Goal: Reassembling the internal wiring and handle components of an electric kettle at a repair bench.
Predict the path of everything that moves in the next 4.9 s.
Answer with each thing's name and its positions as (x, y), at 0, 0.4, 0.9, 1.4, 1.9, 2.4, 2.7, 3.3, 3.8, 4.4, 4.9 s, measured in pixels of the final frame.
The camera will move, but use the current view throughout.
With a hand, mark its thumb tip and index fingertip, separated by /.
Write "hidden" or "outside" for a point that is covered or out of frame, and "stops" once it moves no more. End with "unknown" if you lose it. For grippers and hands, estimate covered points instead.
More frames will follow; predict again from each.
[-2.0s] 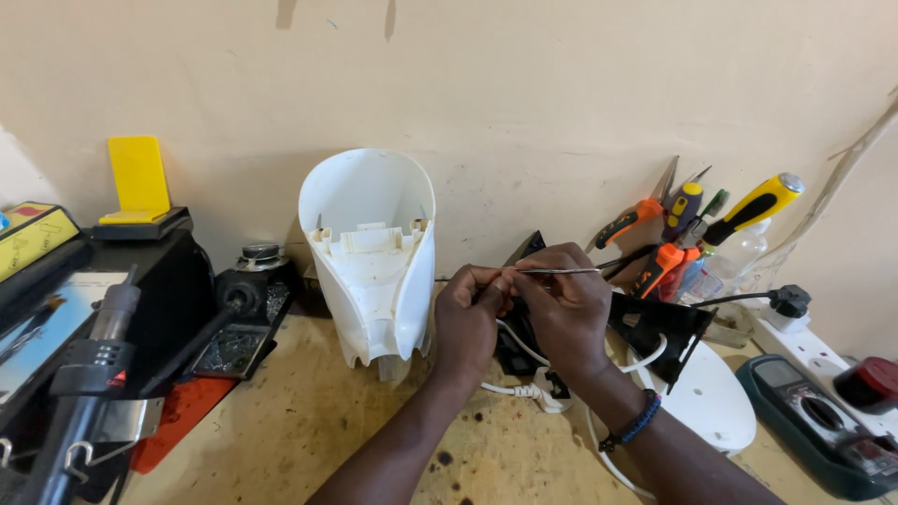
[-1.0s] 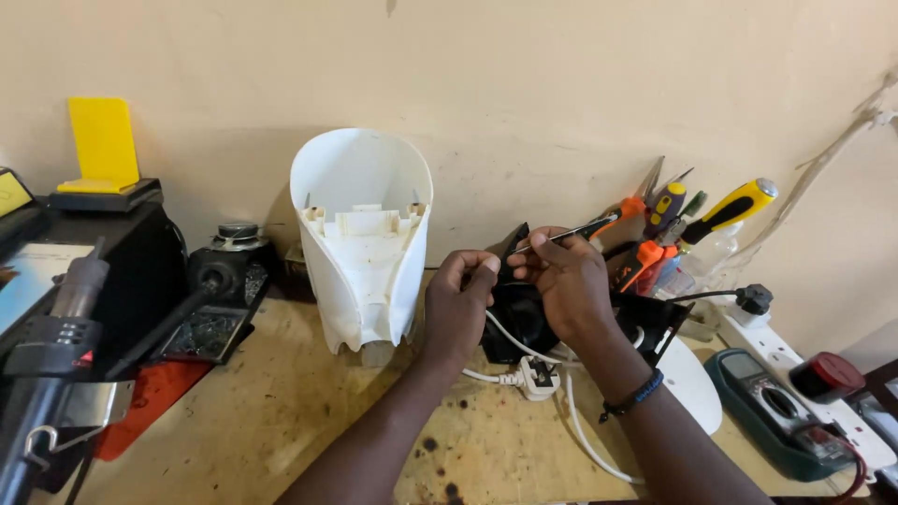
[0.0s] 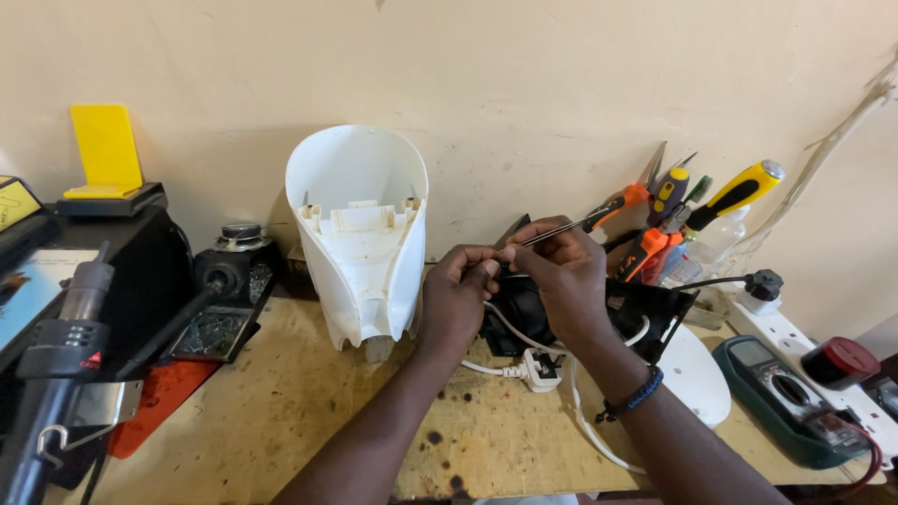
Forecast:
white plastic kettle body: (359, 238) (359, 238) (359, 238) (359, 238) (359, 238) (362, 232) (353, 238) (321, 231) (343, 234) (354, 239) (348, 234)
white power cord with exposed wire ends: (512, 330) (511, 328) (514, 332) (517, 335) (501, 323) (504, 325) (501, 333) (486, 334) (466, 340) (462, 351) (455, 355)
left hand: (486, 261)/(498, 254) (487, 266)/(496, 262) (498, 265)/(503, 257) (486, 283)/(480, 284) (457, 357)/(448, 332) (397, 307)/(405, 276) (434, 280)/(441, 255) (378, 161)/(379, 163) (437, 174)/(423, 171) (439, 156)/(464, 212) (413, 154)/(444, 198)
right hand: (505, 246)/(518, 238) (501, 250)/(512, 242) (527, 267)/(528, 239) (505, 308)/(488, 283) (484, 279)/(469, 285) (499, 266)/(484, 260) (505, 268)/(484, 264) (456, 289)/(439, 288) (455, 285)/(451, 289) (465, 298)/(463, 301) (460, 288)/(463, 300)

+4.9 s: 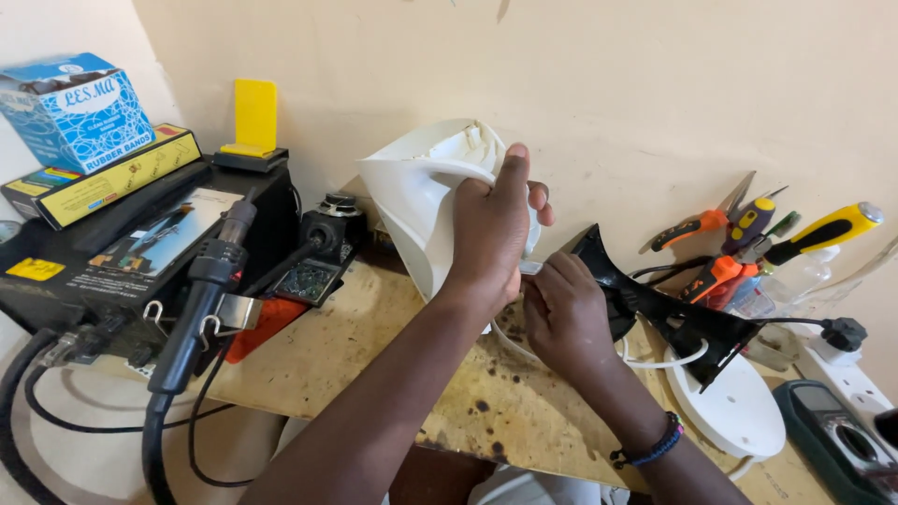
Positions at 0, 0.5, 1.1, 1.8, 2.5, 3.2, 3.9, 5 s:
white plastic kettle body: (441, 217) (444, 223) (438, 216) (437, 213) (452, 211) (460, 217) (461, 215) (453, 214)
white power cord with exposed wire ends: (514, 341) (518, 347) (603, 355) (606, 356) (563, 318) stops
left hand: (517, 156)/(537, 197) (524, 165)/(550, 203) (514, 156)/(536, 192) (513, 154)/(529, 191) (544, 146)/(554, 183) (548, 196)/(540, 202) (467, 243)/(431, 195) (449, 234)/(419, 202)
right hand: (528, 282)/(529, 293) (531, 283)/(534, 304) (529, 298)/(533, 311) (523, 284)/(529, 303) (551, 256)/(546, 237) (525, 268)/(533, 225) (539, 233)/(533, 200) (552, 282)/(548, 274)

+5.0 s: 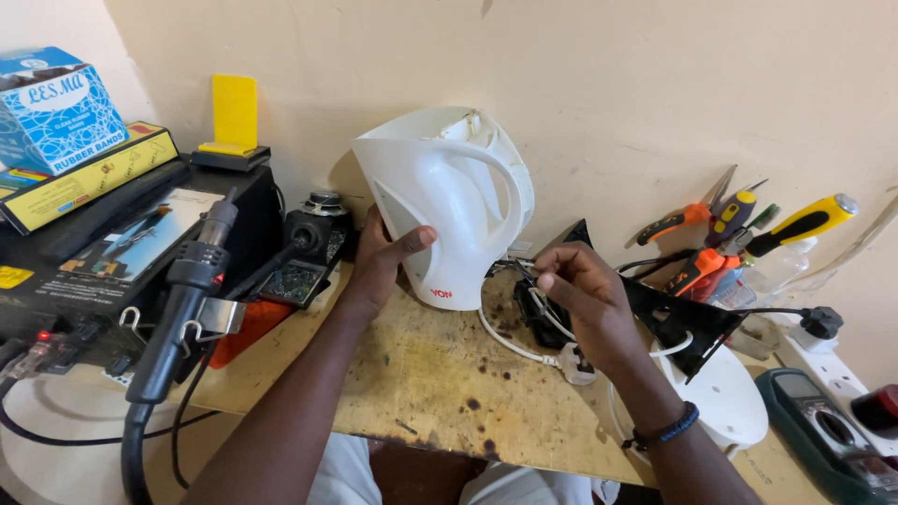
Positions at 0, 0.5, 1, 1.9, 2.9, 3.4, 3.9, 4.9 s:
white power cord with exposed wire ends: (551, 314) (537, 307) (550, 313) (532, 303) (509, 324) (505, 324) (503, 325) (543, 307)
right hand: (544, 274)/(540, 266) (517, 278)/(527, 266) (559, 274)/(554, 266) (526, 262)/(531, 276) (510, 270)/(507, 275) (516, 271)/(508, 278) (518, 269)/(510, 276) (517, 264)/(501, 270)

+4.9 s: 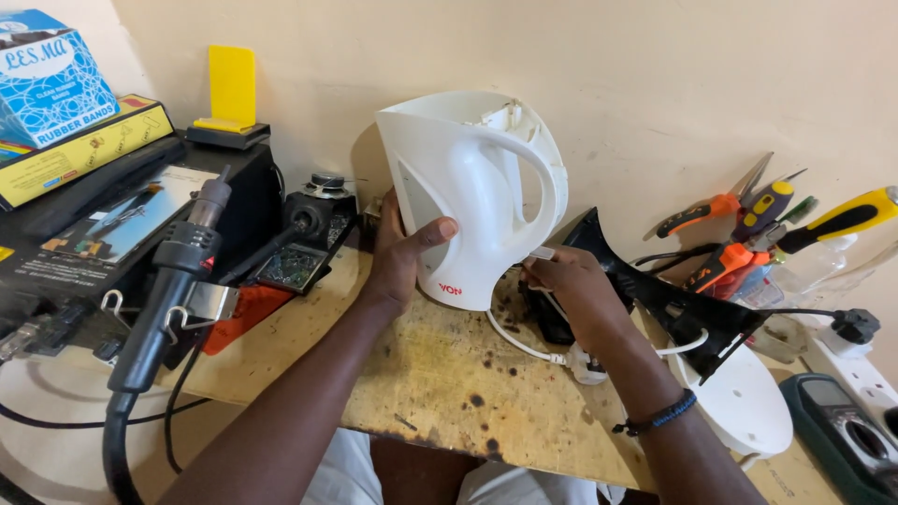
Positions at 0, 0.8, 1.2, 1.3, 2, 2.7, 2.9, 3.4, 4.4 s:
white power cord with exposed wire ends: (556, 306) (533, 332) (532, 334) (531, 336) (541, 305) (514, 329) (550, 313) (562, 310) (552, 293)
left hand: (459, 226)/(420, 177) (470, 231)/(433, 181) (470, 232)/(432, 182) (470, 232)/(431, 183) (455, 223)/(416, 179) (451, 226)/(419, 181) (450, 227)/(417, 179) (441, 220)/(423, 184) (451, 227)/(426, 179)
right hand: (529, 258)/(512, 264) (518, 270)/(511, 268) (520, 268)/(513, 256) (518, 266)/(510, 247) (523, 265)/(513, 252) (523, 271)/(522, 279) (530, 285)/(534, 257) (603, 249)/(590, 245) (531, 275)/(516, 271)

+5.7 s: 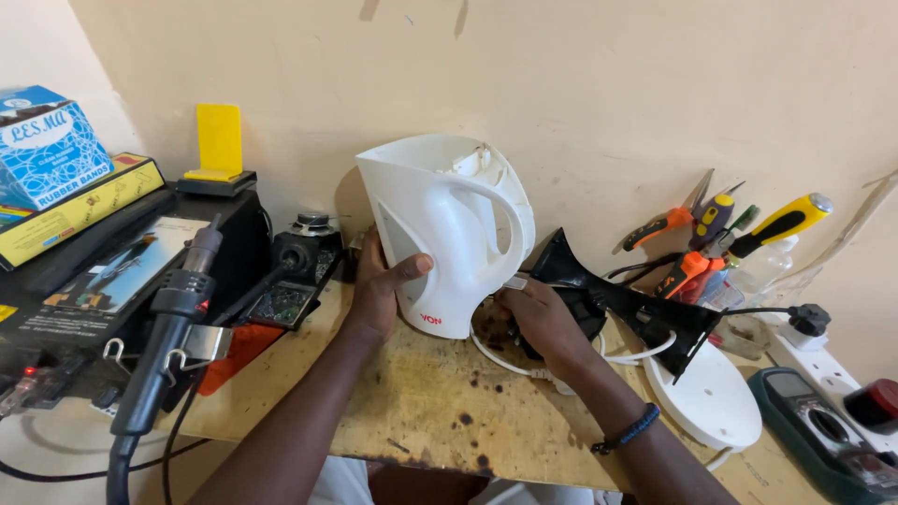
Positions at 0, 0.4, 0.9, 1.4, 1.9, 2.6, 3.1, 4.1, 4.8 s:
white plastic kettle body: (445, 234) (450, 236) (449, 233) (445, 233) (437, 232) (425, 240) stops
white power cord with exposed wire ends: (512, 344) (509, 348) (503, 350) (507, 352) (501, 333) (492, 341) (488, 344) stops
left hand: (438, 258)/(403, 213) (446, 269)/(408, 219) (444, 264)/(404, 217) (440, 261)/(401, 214) (425, 248)/(393, 213) (404, 237)/(392, 220) (404, 235)/(389, 220) (407, 244)/(390, 223) (405, 243)/(390, 219)
right hand: (508, 290)/(488, 300) (488, 297)/(476, 301) (487, 291)/(475, 298) (500, 294)/(489, 285) (506, 295)/(499, 268) (495, 294)/(480, 283) (490, 285)/(479, 281) (485, 300)/(477, 291) (484, 300)/(473, 288)

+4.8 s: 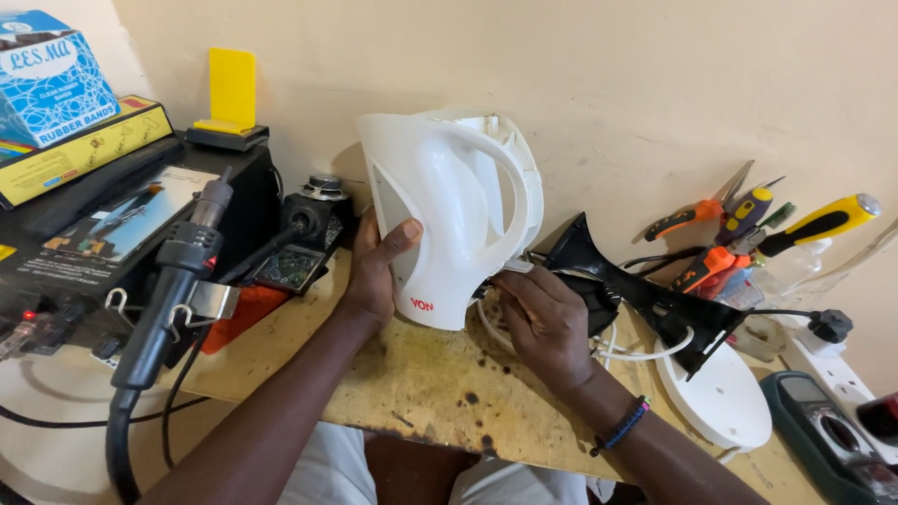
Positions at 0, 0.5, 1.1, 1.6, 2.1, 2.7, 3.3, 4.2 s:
white power cord with exposed wire ends: (500, 331) (498, 329) (549, 319) stops
left hand: (423, 219)/(407, 192) (423, 217)/(411, 191) (416, 221)/(387, 182) (429, 233)/(389, 188) (425, 218)/(392, 179) (418, 214)/(396, 178) (421, 214)/(402, 180) (424, 206)/(408, 179)
right hand: (501, 285)/(492, 271) (501, 286)/(491, 274) (541, 273)/(529, 254) (571, 267)/(560, 250) (526, 289)/(521, 281) (546, 266)/(543, 253) (538, 278)/(539, 264) (573, 249)/(553, 259)

